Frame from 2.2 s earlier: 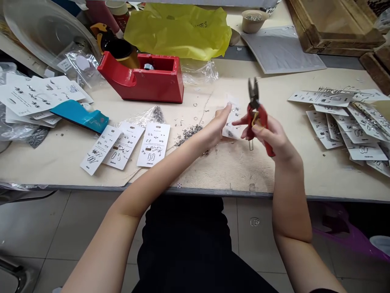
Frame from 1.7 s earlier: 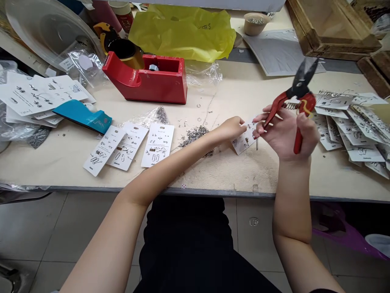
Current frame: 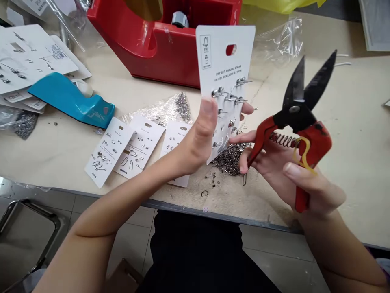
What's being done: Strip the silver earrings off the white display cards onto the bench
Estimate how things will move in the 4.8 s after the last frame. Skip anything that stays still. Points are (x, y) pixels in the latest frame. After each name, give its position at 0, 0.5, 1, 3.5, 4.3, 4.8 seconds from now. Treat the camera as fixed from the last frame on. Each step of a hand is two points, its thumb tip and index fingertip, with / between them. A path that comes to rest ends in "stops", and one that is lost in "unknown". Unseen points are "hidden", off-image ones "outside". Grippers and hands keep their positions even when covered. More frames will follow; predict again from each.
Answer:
red-handled cutters: (295, 129) (289, 126) (267, 136) (252, 139) (253, 139) (265, 137)
white earring display card: (225, 88) hidden hidden hidden (195, 100) (203, 98)
right hand: (284, 166)/(253, 138) (297, 148)/(244, 138) (251, 154)/(253, 127) (256, 146)/(250, 133) (258, 147)/(249, 139) (261, 144)/(260, 129)

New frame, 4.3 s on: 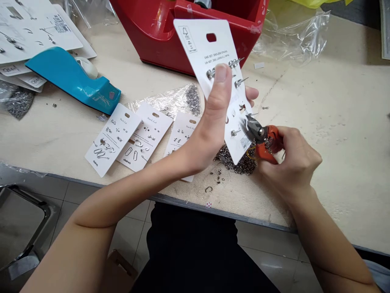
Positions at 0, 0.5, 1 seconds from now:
red-handled cutters: (264, 137) (278, 135) (265, 141)
white earring display card: (219, 88) (225, 88) (227, 89)
left hand: (234, 28)/(261, 100) (206, 39)/(260, 93) (225, 32)/(265, 104)
right hand: (267, 145)/(261, 137) (272, 143)/(275, 126) (267, 141)/(276, 119)

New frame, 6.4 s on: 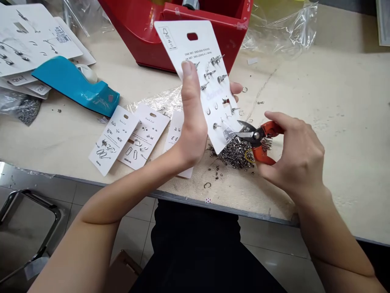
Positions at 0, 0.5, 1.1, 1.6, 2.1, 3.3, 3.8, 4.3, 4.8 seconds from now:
red-handled cutters: (258, 138) (252, 141) (253, 142) (260, 138) (348, 93) outside outside outside (364, 114)
white earring display card: (204, 83) (213, 89) (214, 91) (215, 95) outside (129, 102) stops
white earring display card: hidden hidden hidden hidden hidden outside outside outside (286, 106)
left hand: (181, 59)/(239, 88) (195, 50)/(249, 100) (197, 56)/(248, 101) (192, 53)/(246, 100) unknown
right hand: (264, 145)/(259, 116) (263, 148)/(252, 128) (264, 149)/(251, 137) (261, 146)/(253, 139) (319, 101)/(345, 92) unknown

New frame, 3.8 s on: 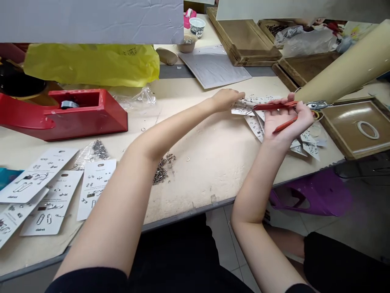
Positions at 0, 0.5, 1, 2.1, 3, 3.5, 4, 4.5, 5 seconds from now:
red-handled cutters: (292, 111) (265, 101) (164, 136) (189, 117) (165, 156) (161, 160) (161, 160) (160, 160) (155, 165)
white earring display card: (245, 104) (204, 118) (126, 145) (97, 141) (60, 148) (73, 149) (74, 149) (74, 144) (74, 139)
right hand: (300, 102)/(295, 96) (262, 92)/(255, 91) (149, 149)/(158, 136) (175, 130)/(177, 126) (169, 159)/(165, 155) (164, 163)/(164, 163) (166, 163)/(167, 166) (160, 166)/(154, 162) (146, 175)/(159, 178)

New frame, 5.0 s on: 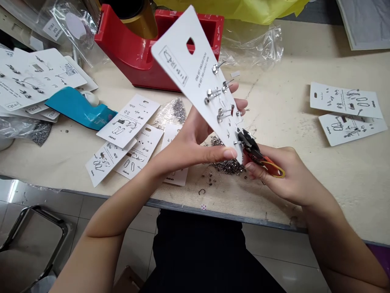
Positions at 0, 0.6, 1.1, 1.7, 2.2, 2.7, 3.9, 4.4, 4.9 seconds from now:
white earring display card: (204, 85) (208, 83) (212, 81) (214, 79) (208, 81) (212, 81) (193, 85) (197, 87) (197, 82)
left hand: (239, 166)/(242, 83) (236, 165)/(234, 81) (241, 160)/(237, 82) (236, 167)/(238, 83) (236, 167)/(242, 80) (242, 168)/(253, 81) (236, 173)/(245, 72) (237, 171)/(249, 75) (238, 164)/(246, 74)
right hand: (242, 163)/(253, 171) (242, 163)/(256, 170) (245, 162)/(260, 172) (237, 164)/(254, 172) (237, 161)/(256, 171) (235, 165)/(259, 174) (239, 169)/(252, 177) (239, 170)/(259, 179) (238, 170)/(258, 176)

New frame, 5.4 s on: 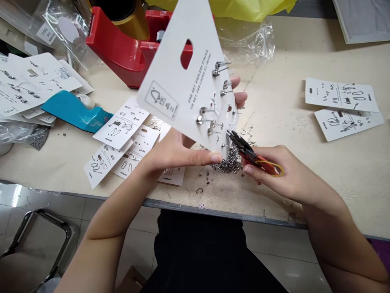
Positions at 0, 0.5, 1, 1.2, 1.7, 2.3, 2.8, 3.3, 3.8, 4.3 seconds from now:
red-handled cutters: (251, 155) (254, 152) (268, 141) (259, 146) (251, 147) (248, 147) (316, 130) (278, 147) (267, 156) (269, 144)
white earring display card: (195, 85) (193, 84) (187, 82) (181, 83) (198, 87) (213, 86) (171, 70) (201, 73) (182, 79) (200, 86)
left hand: (229, 170)/(244, 81) (229, 165)/(244, 80) (226, 167)/(233, 78) (223, 166)/(235, 78) (239, 168)/(242, 82) (242, 170)/(241, 78) (222, 157)/(215, 67) (226, 161)/(224, 76) (175, 113)/(231, 87) (197, 142)/(242, 108)
right hand: (232, 169)/(256, 175) (232, 171)/(265, 175) (251, 150)/(267, 155) (251, 153)/(262, 155) (239, 157)/(254, 164) (230, 156)/(245, 166) (283, 146)/(271, 158) (274, 154)/(257, 171) (265, 169)/(251, 184) (256, 153)/(246, 167)

